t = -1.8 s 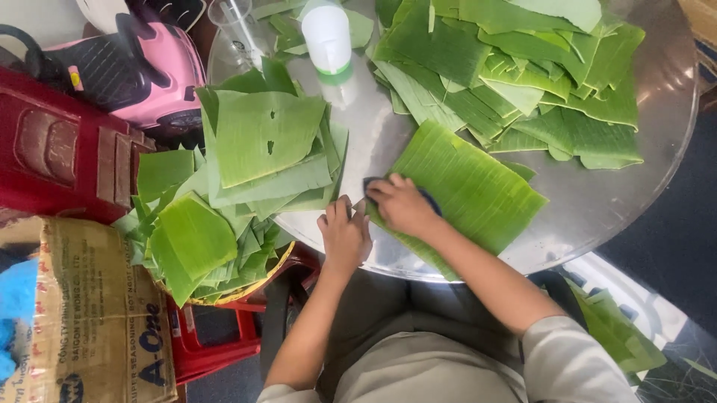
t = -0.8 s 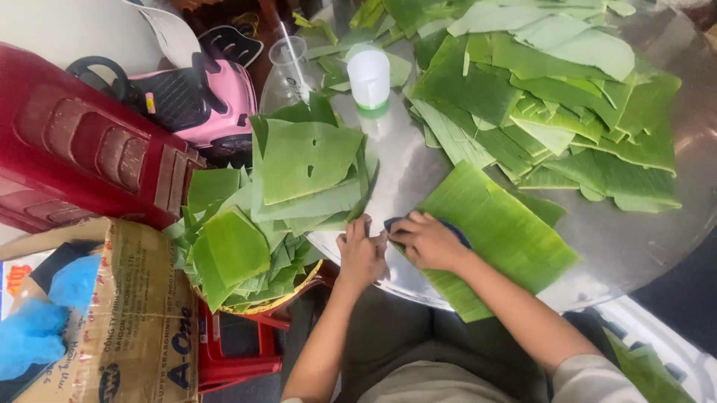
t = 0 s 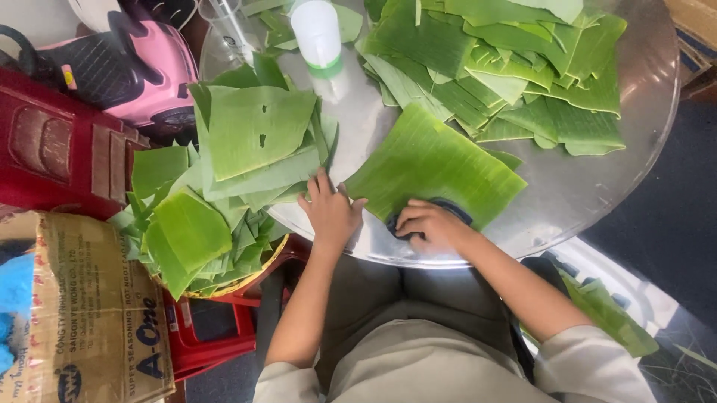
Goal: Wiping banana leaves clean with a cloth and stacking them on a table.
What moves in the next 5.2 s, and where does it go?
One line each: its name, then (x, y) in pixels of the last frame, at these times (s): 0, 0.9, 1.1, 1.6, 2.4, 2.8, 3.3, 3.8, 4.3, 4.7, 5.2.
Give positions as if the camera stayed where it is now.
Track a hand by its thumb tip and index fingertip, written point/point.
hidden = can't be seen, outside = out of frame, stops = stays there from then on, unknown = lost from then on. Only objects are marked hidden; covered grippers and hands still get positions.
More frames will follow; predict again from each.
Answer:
light green banana leaf piece: (435, 179) (443, 181) (438, 181) (435, 179) (430, 198) (429, 191) (431, 188) (429, 186) (431, 190) (423, 193) (407, 190)
dark blue cloth: (426, 218) (372, 175) (395, 196) (423, 243) (427, 142) (423, 157) (401, 198) (420, 214) (428, 238) (502, 193) (450, 218)
left hand: (363, 203)/(341, 187) (350, 208)/(345, 196) (346, 203)/(346, 191) (384, 216)/(339, 187) (384, 220)/(337, 187) (381, 220)/(340, 194) (371, 216)/(338, 190) (378, 220)/(339, 193) (377, 220)/(338, 185) (375, 220)/(371, 186) (410, 264)/(415, 258)
right hand: (408, 237)/(398, 236) (346, 190)/(336, 179) (375, 213)/(361, 201) (428, 250)/(410, 251) (410, 142)/(409, 133) (399, 165)/(398, 160) (375, 208)/(370, 198) (394, 222)/(387, 212) (399, 248)/(394, 238) (503, 191)/(502, 181) (448, 207)/(451, 169)

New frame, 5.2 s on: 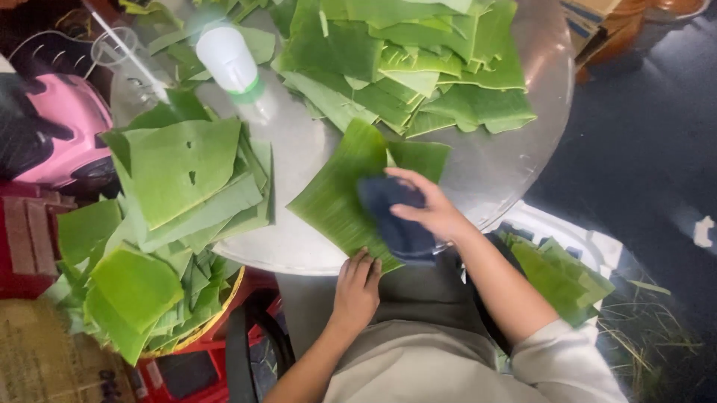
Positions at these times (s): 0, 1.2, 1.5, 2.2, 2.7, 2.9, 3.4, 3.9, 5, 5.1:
light green banana leaf piece: (353, 199) (417, 152) (356, 195) (350, 174) (351, 178) (354, 180) (377, 188) (369, 187) stops
dark blue cloth: (398, 218) (568, 167) (503, 146) (279, 193) (298, 194) (304, 206) (328, 220) (316, 179) (307, 194) (324, 171)
left hand: (374, 270)/(377, 263) (335, 163)/(346, 154) (269, 173)/(277, 179) (263, 202)/(261, 199) (262, 203)/(260, 203) (269, 206)/(262, 204) (292, 214)/(294, 209) (312, 212)/(299, 193) (310, 218)/(275, 182) (311, 217)/(281, 185)
right hand: (393, 208)/(388, 171) (603, 143)/(582, 106) (525, 152)/(531, 143) (295, 202)/(280, 198) (308, 214)/(288, 211) (318, 221)/(302, 225) (338, 225)/(330, 229) (335, 180)/(316, 179) (320, 214)/(303, 208) (331, 195)/(314, 188)

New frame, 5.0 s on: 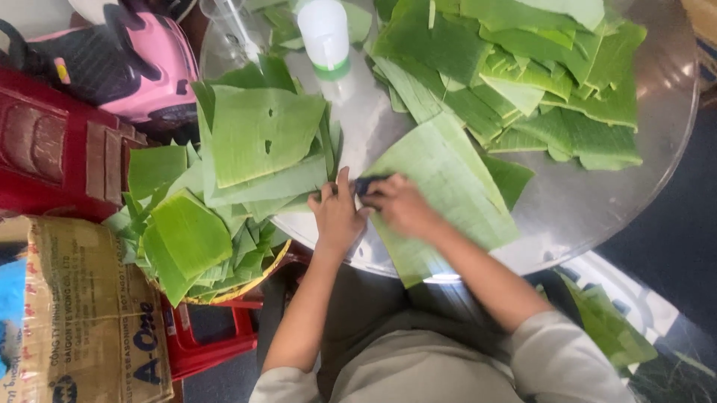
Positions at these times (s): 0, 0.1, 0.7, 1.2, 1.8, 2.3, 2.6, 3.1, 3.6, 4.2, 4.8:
light green banana leaf piece: (439, 196) (439, 194) (432, 178) (428, 181) (434, 181) (432, 187) (434, 188) (432, 186) (432, 190) (433, 210) (421, 212)
dark blue cloth: (372, 188) (394, 169) (388, 182) (421, 271) (391, 207) (418, 278) (371, 171) (379, 200) (412, 249) (378, 171) (415, 148)
left hand: (369, 213)/(345, 169) (370, 212)/(349, 173) (360, 199)/(361, 180) (384, 217)/(358, 179) (377, 233)/(357, 180) (381, 226)/(358, 180) (378, 231)/(346, 164) (375, 233)/(346, 160) (387, 217)/(356, 169) (375, 247)/(358, 190) (374, 248)/(356, 191)
right hand: (381, 212)/(364, 201) (395, 195)/(380, 184) (389, 202)/(380, 202) (410, 279)/(429, 292) (393, 227)/(379, 215) (430, 279)/(418, 291) (381, 186)/(368, 160) (385, 218)/(367, 209) (415, 273)/(396, 257) (370, 199)/(361, 174) (408, 152)/(399, 145)

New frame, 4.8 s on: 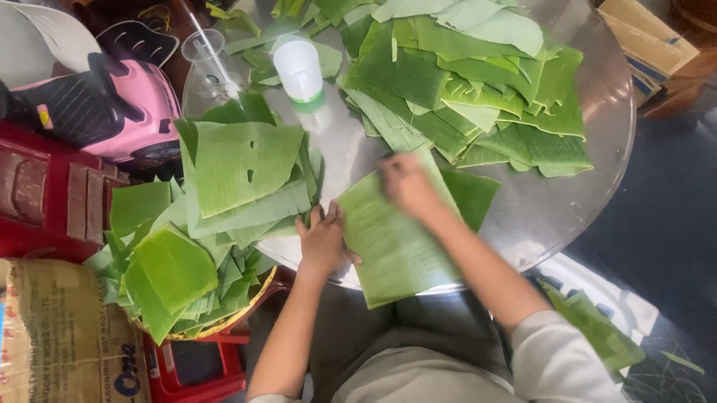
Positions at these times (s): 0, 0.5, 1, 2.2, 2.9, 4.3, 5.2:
dark blue cloth: (392, 168) (421, 155) (360, 181) (423, 170) (413, 156) (425, 177) (408, 174)
right hand: (386, 171)/(378, 166) (420, 168)/(417, 154) (362, 195)/(354, 186) (424, 186)/(414, 175) (411, 168)/(407, 155) (425, 191)/(421, 180) (410, 178)/(403, 174)

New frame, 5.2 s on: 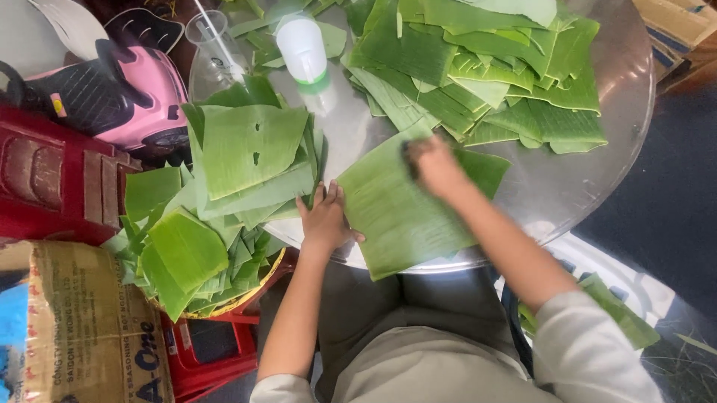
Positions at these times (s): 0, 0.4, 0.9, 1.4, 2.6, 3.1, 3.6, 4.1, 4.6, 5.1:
light green banana leaf piece: (403, 201) (409, 204) (413, 198) (406, 202) (407, 190) (406, 193) (399, 191) (399, 194) (368, 186) (250, 153)
dark blue cloth: (414, 157) (416, 210) (388, 211) (481, 208) (474, 158) (369, 236) (375, 210) (432, 146) (508, 219) (505, 217)
left hand: (362, 239)/(341, 191) (356, 240)/(342, 192) (388, 276)/(364, 218) (381, 284)/(362, 218) (395, 290)/(410, 261) (366, 271)/(375, 268) (367, 281)/(373, 268) (348, 281)/(371, 261) (241, 164)/(255, 154) (185, 200)/(185, 197)
right hand: (417, 160)/(410, 157) (411, 227)/(408, 212) (388, 229)/(379, 218) (476, 224)/(476, 209) (469, 167)/(466, 163) (371, 253)/(359, 248) (375, 230)/(363, 226) (431, 153)/(423, 144) (523, 192)/(521, 188) (511, 194)/(510, 189)

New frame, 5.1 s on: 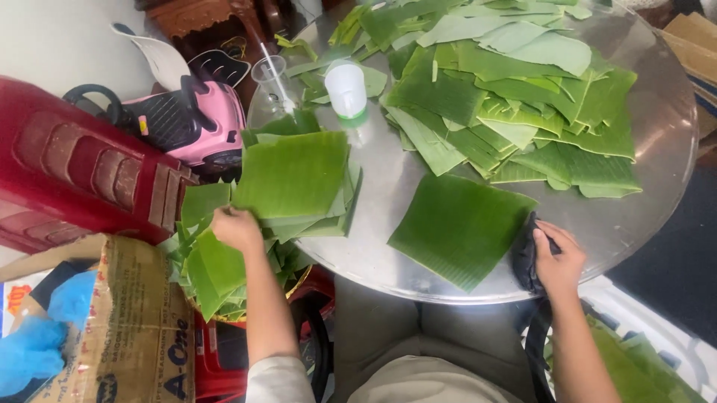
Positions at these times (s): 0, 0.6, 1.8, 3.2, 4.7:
dark blue cloth: (529, 253) (540, 251) (481, 250) (472, 249) (467, 242)
white plastic cup with green base: (346, 93) (346, 93) (451, 223) (441, 207) (418, 216)
left hand: (232, 213)/(232, 210) (412, 135)/(403, 126) (442, 248)/(432, 227) (429, 228)/(420, 225) (406, 235)/(397, 234)
right hand: (536, 230)/(535, 225) (565, 231)/(559, 229) (493, 248)/(496, 238) stops

